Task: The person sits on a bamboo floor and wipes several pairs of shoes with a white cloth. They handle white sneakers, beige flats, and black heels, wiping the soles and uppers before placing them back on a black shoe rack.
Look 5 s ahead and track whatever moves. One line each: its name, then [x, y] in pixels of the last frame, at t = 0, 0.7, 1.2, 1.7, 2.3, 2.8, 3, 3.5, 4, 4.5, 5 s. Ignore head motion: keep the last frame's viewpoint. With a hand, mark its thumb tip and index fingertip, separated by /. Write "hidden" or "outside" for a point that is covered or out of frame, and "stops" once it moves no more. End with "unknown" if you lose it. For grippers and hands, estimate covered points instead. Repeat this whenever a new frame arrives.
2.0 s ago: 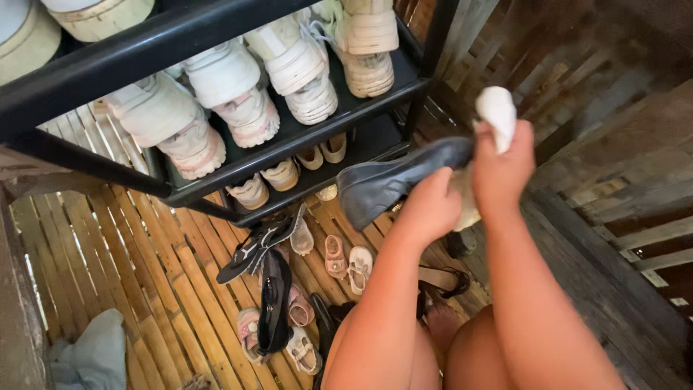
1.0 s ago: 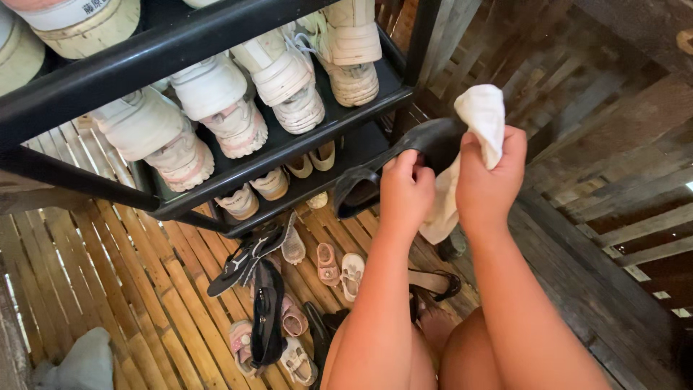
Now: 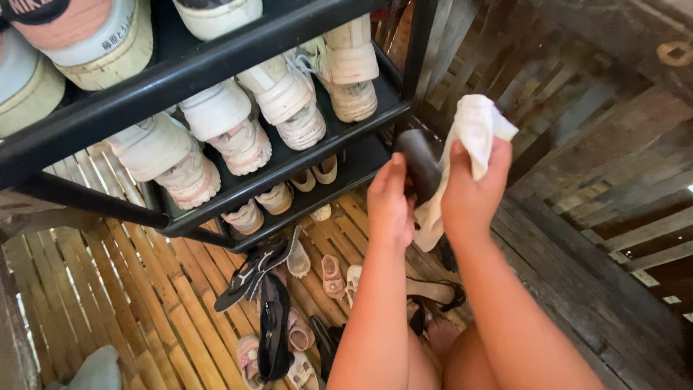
white cloth: [460, 152] [427, 168] [445, 187] [434, 162] [461, 153] [454, 199] [462, 188] [503, 175] [501, 155] [494, 165] [470, 197]
black strapped flat shoe: [417, 168] [375, 169] [386, 175] [383, 165] [423, 189] [423, 195] [436, 181] [447, 177] [439, 185] [434, 193] [366, 175]
left hand: [398, 160]/[409, 162] [340, 176]/[350, 157] [342, 175]/[355, 165] [352, 181]/[370, 163] [404, 176]/[425, 179] [393, 168]/[418, 179] [428, 180]/[424, 176] [393, 173]/[410, 188] [409, 179]/[418, 184] [409, 186]/[410, 194] [353, 179]/[365, 183]
right hand: [463, 141]/[477, 136] [430, 158]/[444, 154] [471, 140]/[478, 134] [430, 145]/[438, 136] [475, 129]/[466, 130] [458, 148]/[455, 147] [483, 141]/[489, 142] [543, 137]/[562, 137] [511, 131]/[531, 137] [510, 140]/[524, 140] [473, 153]/[481, 151]

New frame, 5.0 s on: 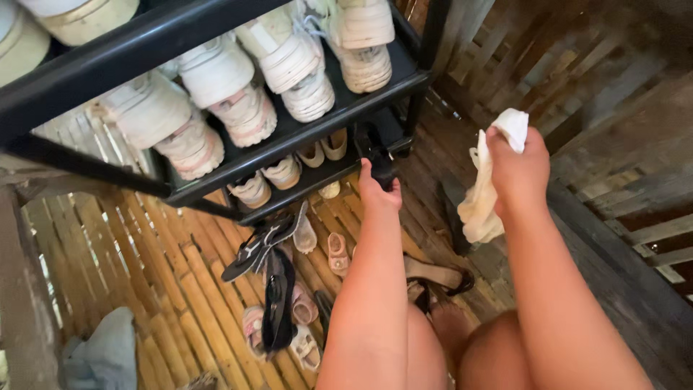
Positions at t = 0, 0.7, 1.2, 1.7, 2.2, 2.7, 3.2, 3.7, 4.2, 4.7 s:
white cloth: [487, 179] [517, 178] [534, 173] [501, 172] [436, 200] [443, 207] [470, 204] [497, 202] [511, 192] [510, 179]
black strapped flat shoe: [375, 154] [376, 130] [381, 116] stops
black strapped flat shoe: [455, 217] [455, 217] [455, 217] [455, 217] [455, 217] [455, 217] [455, 217] [455, 217] [455, 217] [432, 191]
left hand: [361, 158]/[374, 163] [390, 166]/[373, 145] [378, 137]/[372, 119] [363, 176]/[361, 151] [307, 296]/[306, 286] [279, 312]/[268, 303] [316, 307]/[309, 301] [341, 293]/[330, 299] [436, 237]/[447, 224] [447, 252]/[446, 228]
right hand: [493, 130]/[502, 128] [525, 132]/[533, 124] [540, 136]/[552, 126] [498, 136]/[508, 126] [414, 176]/[427, 170] [422, 181]/[438, 175] [452, 178]/[471, 173] [480, 173]/[494, 172] [502, 167]/[522, 160] [497, 161]/[513, 155]

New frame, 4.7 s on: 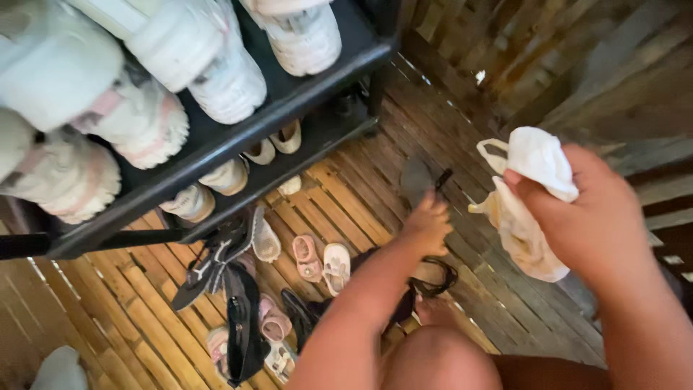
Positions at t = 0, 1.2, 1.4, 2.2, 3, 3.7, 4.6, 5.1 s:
white cloth: [526, 200] [523, 196] [458, 196] [447, 196] [505, 206] [497, 226] [440, 135] [516, 135]
black strapped flat shoe: [422, 186] [388, 197] [368, 154] [378, 186] [446, 228] [479, 154] [359, 179] [380, 167]
left hand: [441, 256]/[439, 227] [379, 233]/[379, 233] [360, 222]/[337, 175] [312, 177]/[325, 228] [381, 195]/[365, 237] [454, 201]/[416, 207] [374, 171]/[381, 163] [358, 169]/[375, 176]
right hand: [510, 179]/[528, 166] [554, 135]/[559, 134] [460, 143]/[497, 140] [472, 107]/[512, 111] [563, 107]/[576, 103] [542, 123]/[529, 132] [416, 165]/[448, 128] [525, 112]/[549, 104]

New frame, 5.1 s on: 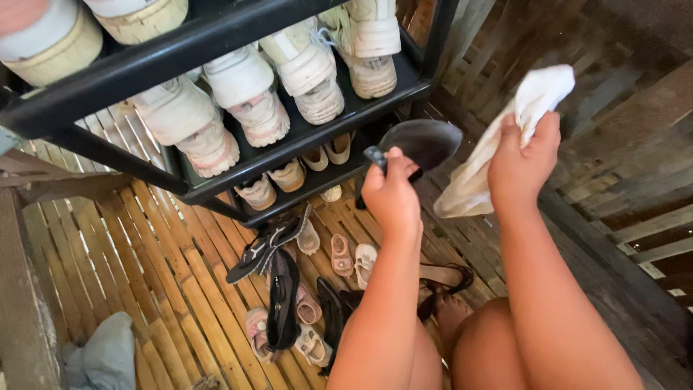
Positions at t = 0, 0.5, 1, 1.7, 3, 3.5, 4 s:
white cloth: [500, 135] [483, 139] [486, 171] [504, 174] [436, 200] [481, 138] [420, 139]
black strapped flat shoe: [409, 152] [401, 161] [408, 151] [393, 168] [392, 154] [441, 136] [400, 172]
left hand: [395, 150]/[406, 156] [459, 160]/[444, 145] [454, 179]/[454, 166] [386, 160]/[387, 162] [373, 164]/[383, 156] [398, 170]/[361, 175] [378, 140]/[397, 137]
right hand: [505, 119]/[520, 116] [493, 118]/[495, 113] [486, 123]/[491, 109] [454, 140]/[465, 122] [455, 130]/[444, 123] [474, 129]/[510, 117] [413, 170]/[414, 140]

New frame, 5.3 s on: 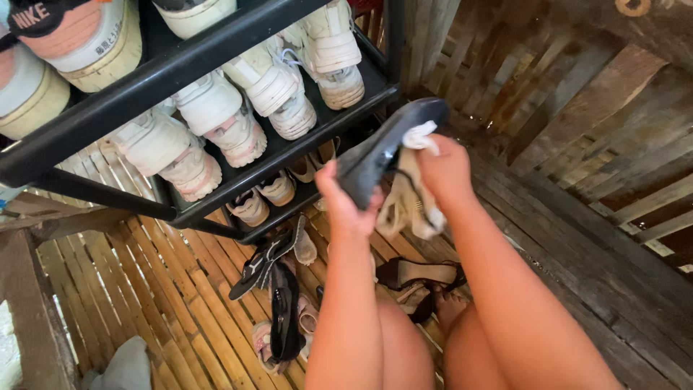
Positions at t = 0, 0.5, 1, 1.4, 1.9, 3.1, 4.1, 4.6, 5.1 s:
white cloth: [412, 190] [416, 192] [427, 181] [402, 149] [424, 148] [470, 166] [435, 223] [418, 219] [405, 195]
black strapped flat shoe: [384, 149] [389, 149] [375, 140] [372, 165] [381, 165] [396, 126] [392, 170] [394, 194] [383, 178]
left hand: [328, 161]/[355, 163] [341, 161]/[365, 144] [347, 159]/[360, 155] [369, 159]/[365, 157] [360, 165]/[364, 157] [343, 162]/[371, 152] [371, 174]/[374, 191] [401, 207]/[398, 178] [385, 203]/[369, 186]
right hand: [411, 159]/[413, 147] [403, 193]/[397, 168] [420, 154]/[419, 146] [409, 159]/[420, 141] [412, 166]/[410, 150] [401, 182]/[402, 167] [397, 214]/[417, 192] [405, 204]/[400, 190] [402, 179]/[400, 164]

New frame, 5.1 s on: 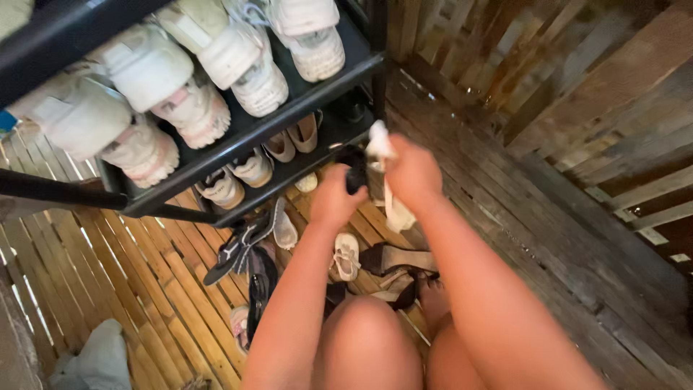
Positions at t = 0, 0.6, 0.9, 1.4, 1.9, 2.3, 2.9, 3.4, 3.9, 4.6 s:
white cloth: [388, 179] [398, 168] [410, 168] [407, 171] [413, 172] stops
black strapped flat shoe: [353, 168] [332, 108] [338, 106] [329, 110] [337, 110] [331, 116] [331, 116] [331, 116] [331, 116] [325, 109]
left hand: [367, 187]/[349, 167] [338, 133]/[317, 115] [343, 127]/[327, 115] [336, 130]/[319, 118] [348, 134]/[330, 129] [303, 152]/[287, 133] [252, 172]/[234, 155] [275, 154]/[257, 144] [295, 155]/[288, 144] [348, 138]/[337, 116]
right hand: [385, 160]/[384, 143] [394, 142]/[394, 129] [407, 143]/[406, 131] [403, 147]/[405, 135] [407, 150]/[408, 139] [407, 151]/[407, 142] [409, 156]/[412, 144] stops

